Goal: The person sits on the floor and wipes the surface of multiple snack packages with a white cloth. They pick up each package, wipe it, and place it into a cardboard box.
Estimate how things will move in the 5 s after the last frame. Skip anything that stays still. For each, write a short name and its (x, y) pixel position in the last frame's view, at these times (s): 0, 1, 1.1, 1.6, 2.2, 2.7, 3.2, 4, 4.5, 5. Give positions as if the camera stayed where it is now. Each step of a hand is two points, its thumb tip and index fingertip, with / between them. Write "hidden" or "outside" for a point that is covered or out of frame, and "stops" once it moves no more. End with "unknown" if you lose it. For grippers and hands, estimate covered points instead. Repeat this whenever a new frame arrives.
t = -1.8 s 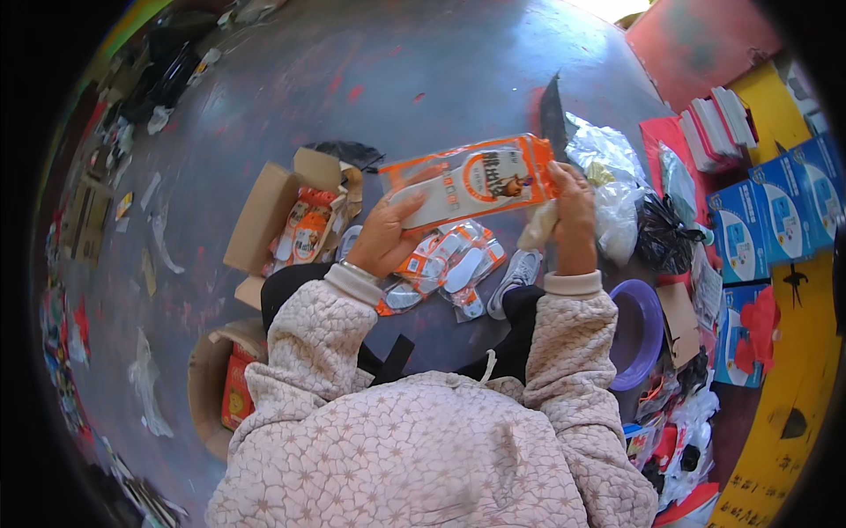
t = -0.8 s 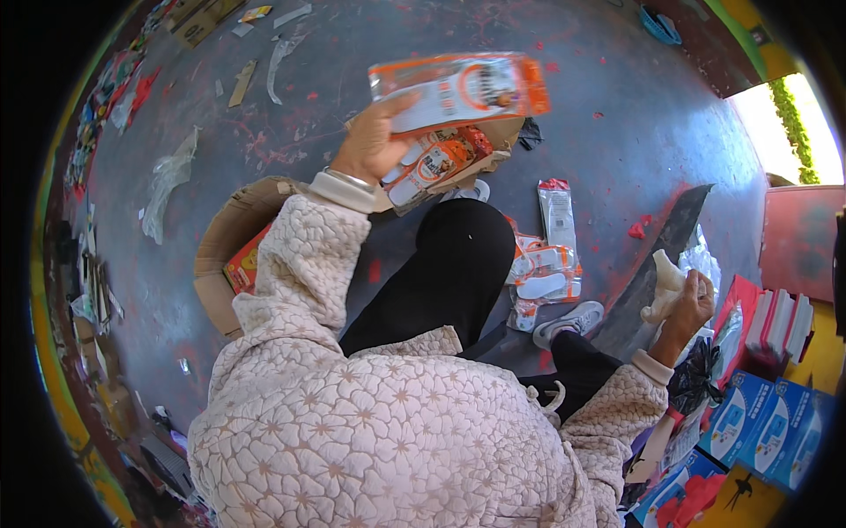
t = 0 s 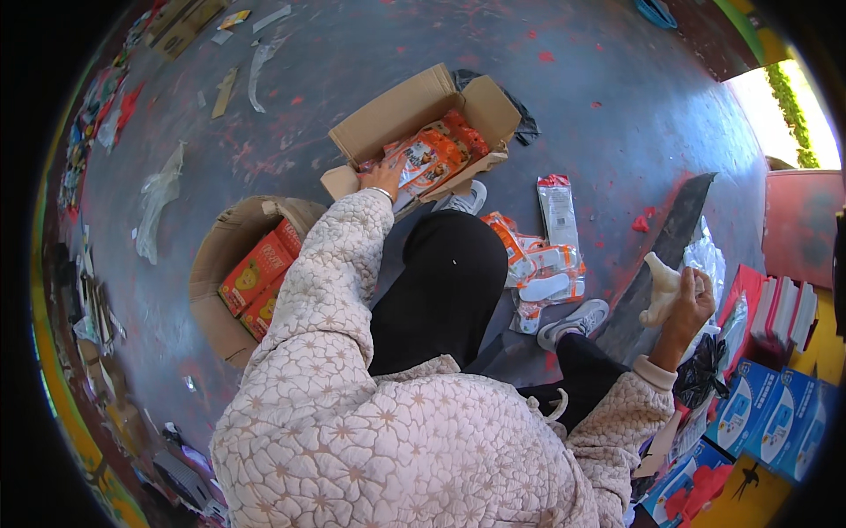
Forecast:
white cloth: (661, 290) (653, 286) (651, 289) (652, 286) (592, 298) (545, 279) (536, 300) (540, 305) (582, 282) (652, 289)
orange and yellow cartoon-print package: (508, 246) (508, 246) (508, 246) (508, 246) (508, 246) (508, 246) (506, 247) (555, 265) (606, 252) (706, 249)
left hand: (394, 188)/(404, 154) (390, 180)/(383, 162) (393, 184)/(385, 166) (412, 185)/(420, 154) (548, 107)/(560, 98) (517, 364)/(517, 343) (501, 335)/(517, 310) (497, 337)/(510, 319) (542, 297)/(547, 280) unknown
right hand: (690, 268)/(687, 270) (677, 262)/(675, 265) (676, 264)/(674, 266) (674, 264)/(672, 265) (603, 259)/(605, 260) (551, 275)/(551, 274) (515, 271)/(526, 263) (552, 284)/(552, 287) (593, 273)/(593, 273) (677, 277)/(673, 273)

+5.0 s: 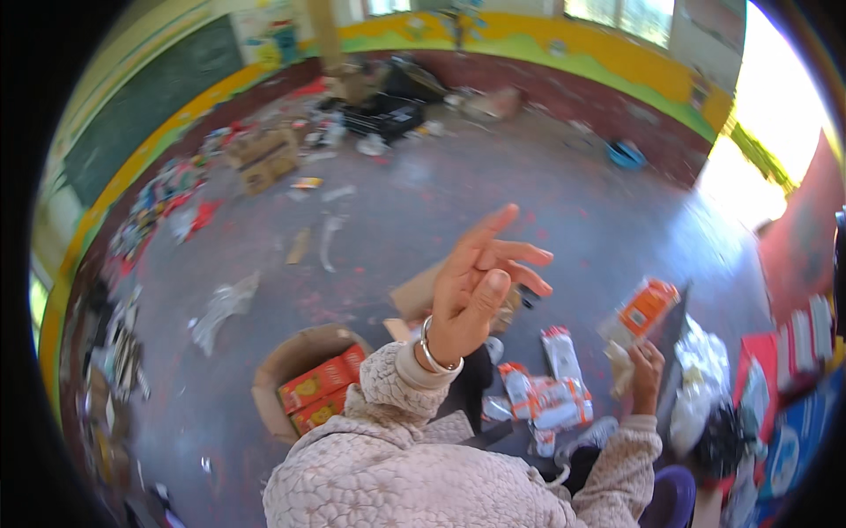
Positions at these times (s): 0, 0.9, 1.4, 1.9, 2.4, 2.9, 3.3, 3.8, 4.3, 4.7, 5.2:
white cloth: (620, 367) (578, 377) (613, 332) (633, 355) (621, 370) (612, 380) (603, 380) (598, 381) (580, 324) (618, 346) (553, 335)
orange and yellow cartoon-print package: (640, 314) (581, 307) (583, 332) (584, 351) (585, 349) (588, 353) (578, 359) (567, 363) (561, 374) (560, 369) (554, 330)
left hand: (491, 271)/(504, 214) (579, 303)/(599, 302) (571, 351)/(589, 332) (568, 363)/(595, 345) (564, 366)/(588, 347) (581, 334)/(591, 339) (582, 336)/(586, 339) (573, 318)/(582, 329) (568, 322)/(580, 329) (564, 321)/(577, 329) (536, 293)/(554, 298)
right hand: (635, 350)/(633, 350) (583, 354)/(581, 353) (617, 323)/(620, 321) (652, 331)/(648, 337) (632, 325)/(621, 330) (622, 331)/(615, 337) (604, 334)/(594, 341) (604, 326)/(590, 338) (581, 330)/(584, 334) (633, 320)/(629, 329) (542, 352)/(544, 346)

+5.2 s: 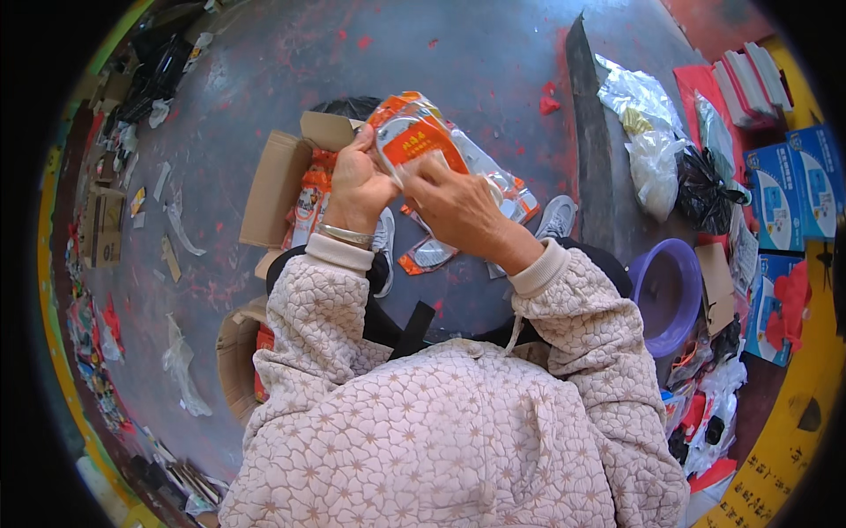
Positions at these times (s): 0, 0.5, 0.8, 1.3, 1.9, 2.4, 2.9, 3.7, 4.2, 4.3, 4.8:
white cloth: (418, 169) (520, 170) (515, 198) (516, 188) (490, 185) (425, 149) (528, 191) (495, 207) (543, 151) (482, 153) (538, 148)
orange and yellow cartoon-print package: (423, 152) (437, 173) (453, 184) (466, 169) (435, 148) (433, 130) (397, 124) (425, 118) (422, 118) (431, 121) (432, 133)
left hand: (366, 123)/(397, 113) (371, 117)/(406, 106) (387, 113)/(427, 107) (434, 154)/(461, 149) (413, 137)/(439, 128) (399, 129)/(432, 121) (355, 118)/(385, 103) (449, 168)/(456, 139) (444, 161)/(450, 138) (447, 163)/(457, 141) (437, 164)/(450, 146)
right hand: (416, 199)/(413, 191) (504, 121)/(497, 137) (474, 142)/(473, 154) (491, 126)/(495, 140) (475, 149)/(476, 150) (423, 173)/(426, 163) (516, 151)/(515, 156) (481, 153)/(471, 162) (535, 113)/(533, 122) (494, 134)/(498, 131) (540, 106)/(542, 110)

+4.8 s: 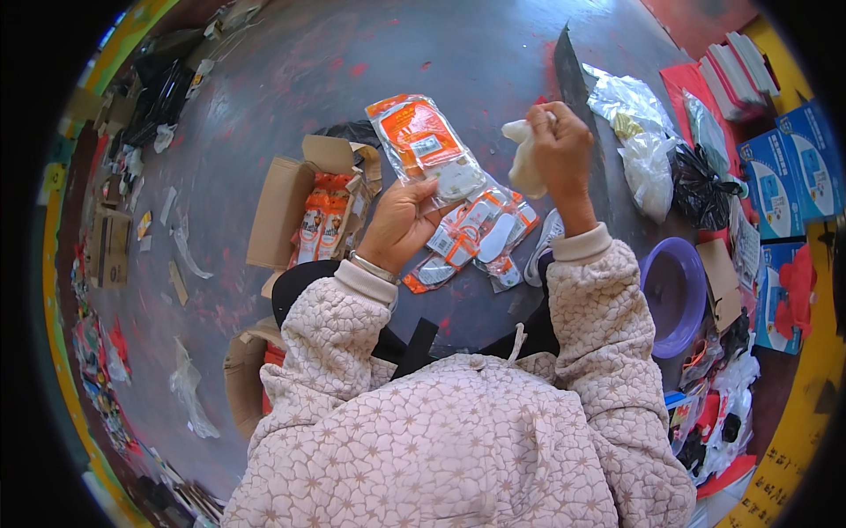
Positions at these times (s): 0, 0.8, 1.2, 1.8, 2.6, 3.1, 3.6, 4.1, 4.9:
white cloth: (526, 156) (511, 188) (524, 179) (515, 154) (570, 154) (515, 176) (502, 201) (527, 140) (565, 147)
orange and yellow cartoon-print package: (424, 149) (459, 149) (479, 145) (456, 174) (453, 138) (468, 129) (454, 168) (456, 176) (455, 186)
left hand: (430, 178)/(442, 160) (441, 204)/(459, 178) (431, 181)/(431, 140) (436, 210)/(443, 177) (403, 163)/(425, 143) (386, 158)/(428, 138) (428, 175)/(458, 168) (433, 165)/(471, 167) (421, 165)/(473, 167)
right hand: (523, 115)/(527, 118) (485, 127)/(474, 139) (512, 119)/(506, 128) (530, 101)/(523, 112) (589, 108)/(576, 119) (506, 121)/(491, 120) (479, 145)/(465, 149) (533, 97)/(531, 100) (573, 96)/(569, 109)

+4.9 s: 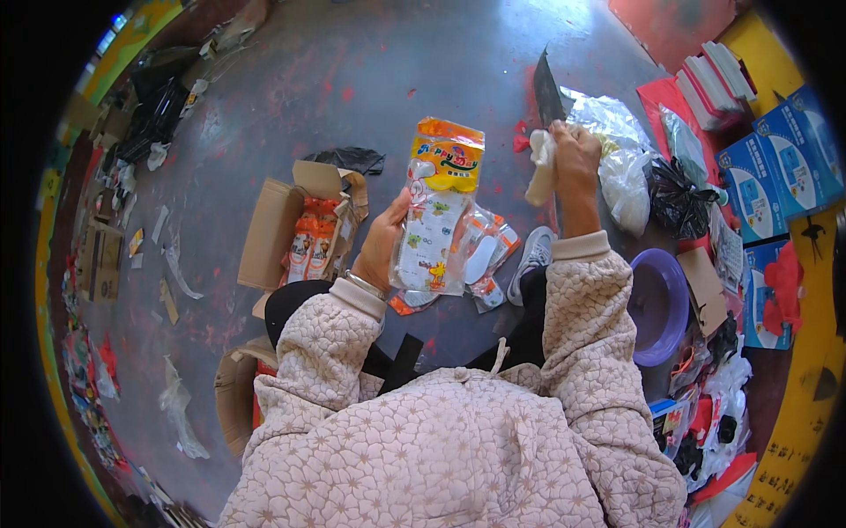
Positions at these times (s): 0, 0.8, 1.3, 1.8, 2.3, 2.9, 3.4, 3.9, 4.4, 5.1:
white cloth: (541, 168) (508, 203) (415, 190) (529, 161) (453, 122) (395, 212) (489, 226) (485, 233) (487, 236) (497, 243)
orange and yellow cartoon-print package: (438, 207) (454, 225) (452, 247) (434, 219) (437, 216) (416, 181) (418, 192) (437, 180) (419, 184) (386, 171)
left hand: (406, 188)/(454, 189) (438, 225)/(446, 184) (447, 241)/(453, 202) (413, 198)/(428, 183) (409, 189)/(433, 182) (391, 180)/(414, 167) (379, 174)/(411, 165) (389, 175)/(418, 166) (410, 190)/(422, 181) (372, 169)/(384, 158)
right hand: (547, 119)/(544, 132) (487, 147)/(486, 158) (421, 192)/(434, 189) (551, 119)/(536, 124) (464, 159)/(456, 140) (413, 220)/(420, 211) (473, 174)/(471, 192) (462, 186)/(459, 199) (464, 186)/(464, 194) (481, 197)/(487, 204)

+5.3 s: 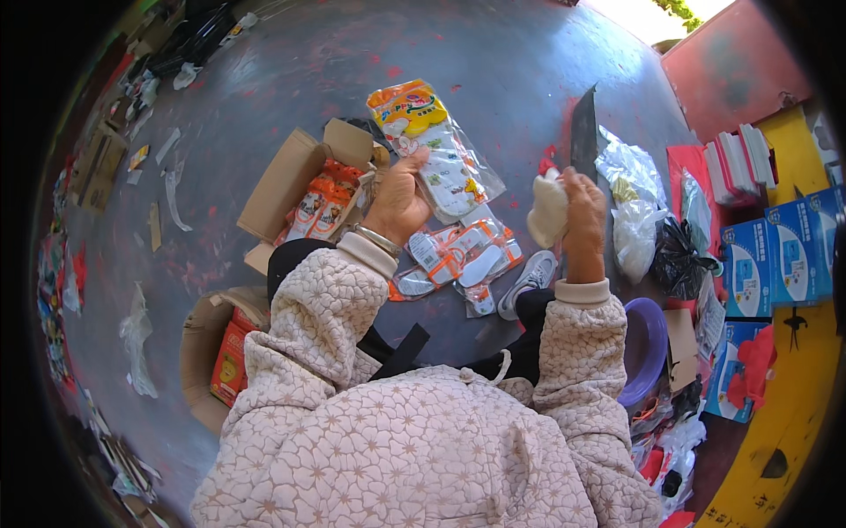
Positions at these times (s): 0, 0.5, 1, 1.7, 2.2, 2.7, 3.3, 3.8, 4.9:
white cloth: (547, 210) (545, 207) (529, 232) (466, 180) (492, 156) (575, 201) (523, 234) (527, 238) (547, 216)
orange and yellow cartoon-print package: (434, 149) (436, 150) (455, 142) (451, 156) (453, 168) (456, 171) (463, 203) (474, 208) (481, 215)
left hand: (424, 147)/(434, 138) (427, 148)/(446, 140) (408, 135)/(429, 131) (426, 149)/(459, 152) (450, 162)/(475, 165) (433, 155)/(455, 152) (462, 177)/(479, 174) (469, 175)/(486, 181) (483, 219)/(493, 194)
right hand: (561, 171)/(550, 181) (551, 171)/(544, 182) (525, 181)/(515, 183) (479, 175)/(486, 179) (510, 165)/(517, 161) (614, 177)/(602, 176) (530, 185)/(535, 188) (515, 196)/(513, 203) (570, 166)/(554, 177)

